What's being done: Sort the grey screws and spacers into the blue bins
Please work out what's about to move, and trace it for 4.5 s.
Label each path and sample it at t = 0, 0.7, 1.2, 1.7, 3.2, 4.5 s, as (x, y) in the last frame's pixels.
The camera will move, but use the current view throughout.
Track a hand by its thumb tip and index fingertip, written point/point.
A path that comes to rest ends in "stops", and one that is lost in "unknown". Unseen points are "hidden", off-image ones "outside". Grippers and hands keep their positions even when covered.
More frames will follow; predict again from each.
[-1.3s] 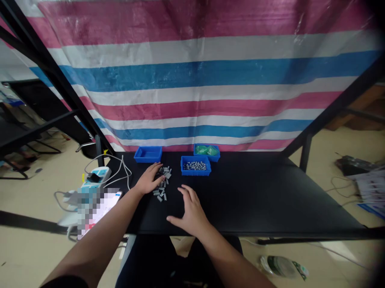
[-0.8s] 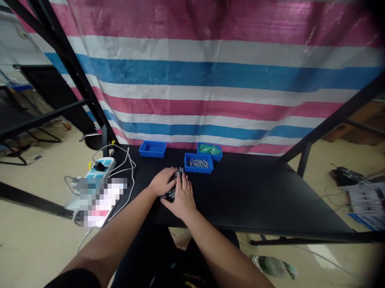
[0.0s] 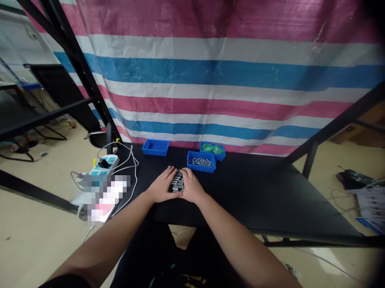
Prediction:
blue plastic bin: (201, 162) (201, 162) (201, 161) (202, 163) (192, 167) (193, 167)
pile of silver screws: (201, 162) (201, 162) (201, 162) (201, 166) (190, 170) (186, 174)
right hand: (176, 193)/(179, 170) (201, 175)/(203, 167) (206, 172)/(208, 168) (205, 173)/(210, 171) (196, 183)/(196, 182) (196, 183)/(195, 185)

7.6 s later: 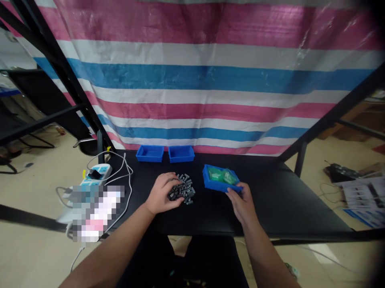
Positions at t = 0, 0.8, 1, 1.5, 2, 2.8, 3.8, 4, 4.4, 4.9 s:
blue plastic bin: (150, 154) (150, 154) (150, 154) (150, 154) (150, 154) (150, 153) (158, 152) stops
blue plastic bin: (221, 178) (220, 196) (195, 184) (221, 179) (223, 165) (211, 153) (208, 152) stops
pile of silver screws: (183, 188) (183, 188) (183, 188) (183, 188) (183, 188) (183, 188) (183, 188) (183, 188) (179, 180) hidden
bunch of small green bags: (221, 175) (210, 194) (181, 195) (183, 193) (183, 193) (183, 193) (183, 193) (183, 193) (178, 196) (179, 185)
left hand: (184, 199)/(183, 183) (197, 213)/(180, 177) (180, 215)/(161, 178) (178, 214)/(165, 182) (177, 213)/(165, 180) (166, 160)/(162, 147) (170, 163)/(168, 155) (164, 181)/(160, 171) (172, 222)/(168, 186) (174, 201)/(173, 171)
right hand: (229, 188)/(236, 187) (222, 203)/(218, 185) (193, 198)/(203, 173) (219, 185)/(228, 173) (228, 168)/(236, 160) (211, 168)/(218, 156) (211, 167)/(218, 155) (211, 170)/(215, 159) (192, 224)/(185, 190) (186, 197)/(182, 176)

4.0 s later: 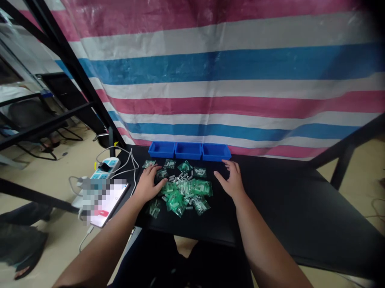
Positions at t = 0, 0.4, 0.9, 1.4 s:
bunch of small green bags: (185, 195) (179, 196) (181, 184) (180, 181)
left hand: (165, 179)/(162, 168) (170, 222)/(169, 184) (174, 201)/(176, 170) (170, 179)/(168, 164)
right hand: (216, 172)/(222, 160) (190, 227)/(186, 191) (187, 198)/(185, 176) (187, 195)/(188, 172)

